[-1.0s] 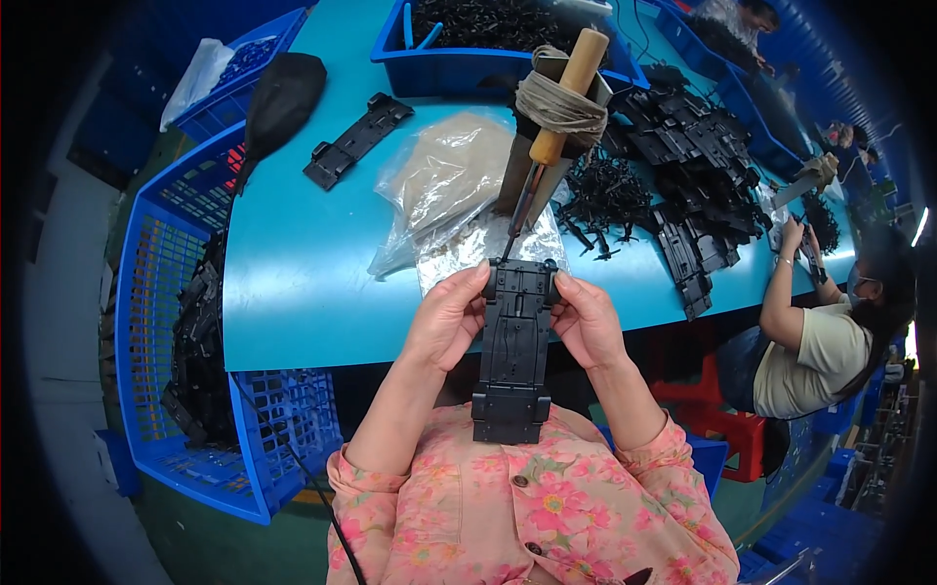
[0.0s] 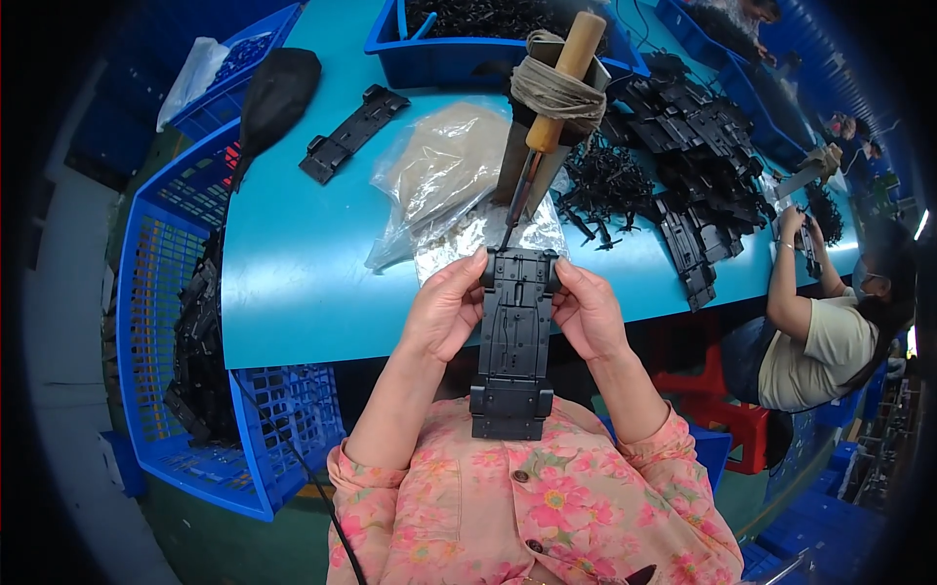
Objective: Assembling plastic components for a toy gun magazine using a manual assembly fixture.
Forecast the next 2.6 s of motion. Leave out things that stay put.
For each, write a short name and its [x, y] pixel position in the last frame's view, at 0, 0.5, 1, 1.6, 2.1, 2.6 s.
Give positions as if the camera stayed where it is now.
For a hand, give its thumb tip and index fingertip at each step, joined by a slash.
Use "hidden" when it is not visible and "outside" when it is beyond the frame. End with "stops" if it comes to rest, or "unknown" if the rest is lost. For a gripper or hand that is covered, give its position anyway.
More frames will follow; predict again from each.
black plastic toy car chassis: [514, 344] [513, 342] [512, 343] [511, 343] [513, 343] [483, 344]
right hand: [567, 262]/[540, 269] [566, 261]/[540, 268] [567, 260]/[540, 268] [566, 261]/[540, 266] [565, 263]/[540, 265] [535, 269]/[513, 275]

